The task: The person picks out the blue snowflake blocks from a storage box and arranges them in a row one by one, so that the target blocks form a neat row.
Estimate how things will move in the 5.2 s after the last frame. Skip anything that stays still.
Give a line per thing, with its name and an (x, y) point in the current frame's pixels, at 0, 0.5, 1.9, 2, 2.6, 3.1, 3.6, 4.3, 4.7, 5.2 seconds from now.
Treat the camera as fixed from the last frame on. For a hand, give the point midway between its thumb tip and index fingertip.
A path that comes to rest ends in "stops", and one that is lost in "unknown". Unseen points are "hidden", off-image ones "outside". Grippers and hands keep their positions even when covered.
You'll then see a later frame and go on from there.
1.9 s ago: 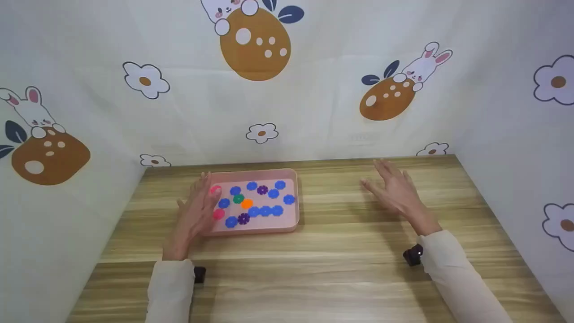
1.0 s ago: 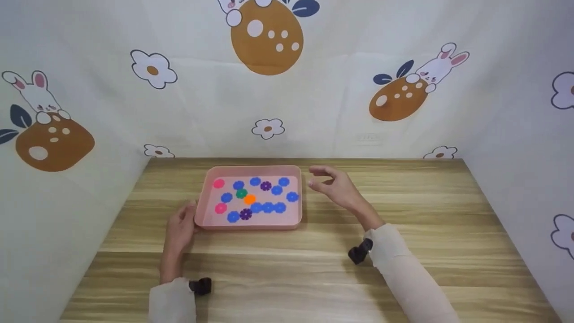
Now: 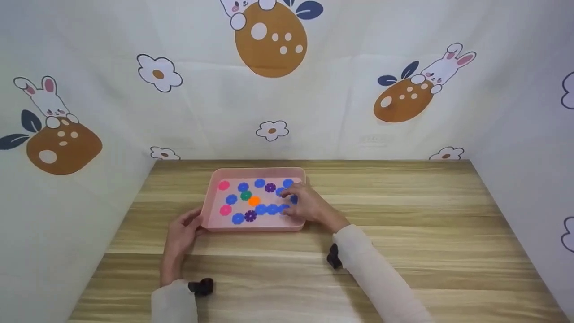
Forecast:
blue snowflake block: (283, 209) (284, 209) (303, 186) (308, 183) (326, 190) stops
blue snowflake block: (294, 199) (294, 199) (294, 199) (294, 199) (294, 199) (294, 199) (294, 199) (296, 198) (295, 198) (304, 183)
right hand: (277, 207) (278, 211) (297, 188) (303, 186) (321, 191) (315, 185) (291, 192) (289, 200) (288, 200) (297, 186)

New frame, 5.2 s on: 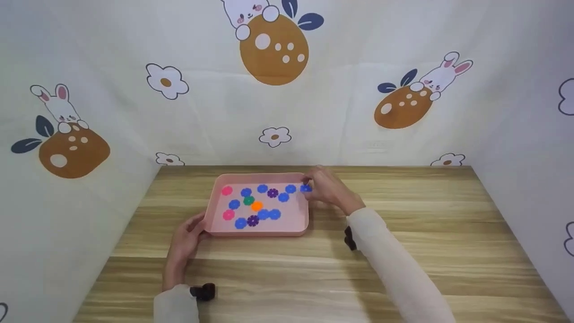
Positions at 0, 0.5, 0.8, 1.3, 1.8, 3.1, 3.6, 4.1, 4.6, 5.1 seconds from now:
blue snowflake block: (306, 188) (332, 186) (340, 193) (341, 196) hidden (340, 198) stops
blue snowflake block: (274, 214) (274, 214) (274, 214) (274, 214) (274, 214) (274, 213) (275, 214) (286, 201) (314, 189) (343, 192)
right hand: (299, 192) (325, 188) (334, 195) (335, 199) (298, 190) (268, 215) (270, 215) (280, 203) (309, 191) (339, 192)

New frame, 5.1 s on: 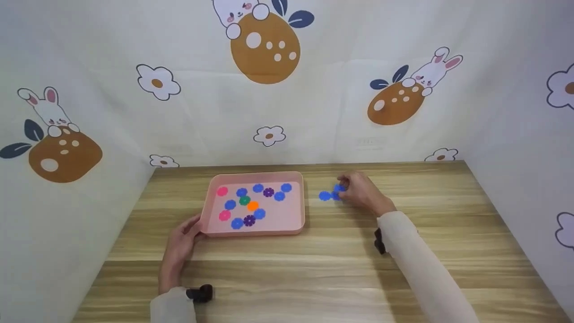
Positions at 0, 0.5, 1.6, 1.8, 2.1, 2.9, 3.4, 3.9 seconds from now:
blue snowflake block: (279, 196) (279, 196) (279, 196) (279, 196) (279, 196) (279, 198) (280, 190) (311, 175)
right hand: (334, 189) (343, 195) (278, 187) (273, 192) (272, 196) (272, 199) (273, 192) (305, 175)

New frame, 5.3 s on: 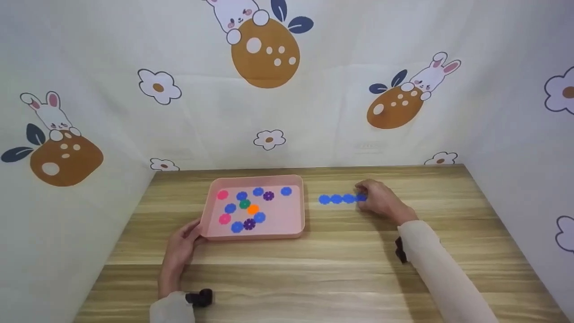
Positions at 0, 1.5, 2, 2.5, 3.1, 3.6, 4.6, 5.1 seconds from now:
blue snowflake block: (286, 191) (286, 191) (285, 193) (286, 190) (314, 178) (344, 179) (374, 198) (373, 199)
right hand: (354, 197) (280, 191) (279, 196) (280, 193) (309, 180) (338, 181) (370, 200) (342, 190)

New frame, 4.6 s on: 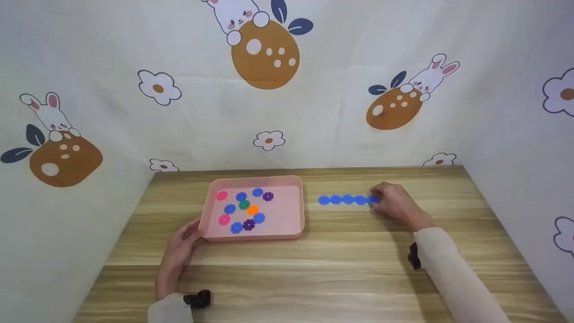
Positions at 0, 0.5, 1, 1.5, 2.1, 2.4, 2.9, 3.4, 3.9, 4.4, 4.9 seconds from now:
blue snowflake block: (259, 218) (259, 218) (259, 218) (259, 218) (259, 218) (259, 218) (260, 217) (265, 214) (287, 199) (325, 196) (362, 192)
right hand: (369, 201) (342, 190) (282, 198) (260, 212) (254, 220) (253, 220) (254, 222) (257, 219) (282, 204) (320, 199) (358, 196)

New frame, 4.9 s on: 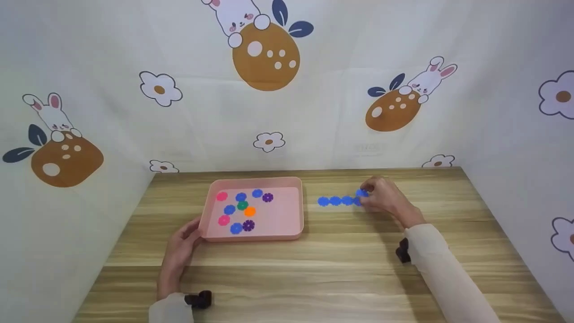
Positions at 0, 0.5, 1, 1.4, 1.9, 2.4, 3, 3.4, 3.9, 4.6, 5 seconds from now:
blue snowflake block: (361, 193) (381, 198) (386, 200) stops
right hand: (357, 197) (377, 203) (380, 204) (359, 188) (300, 176) (249, 194) (232, 224) (231, 231) (231, 228) stops

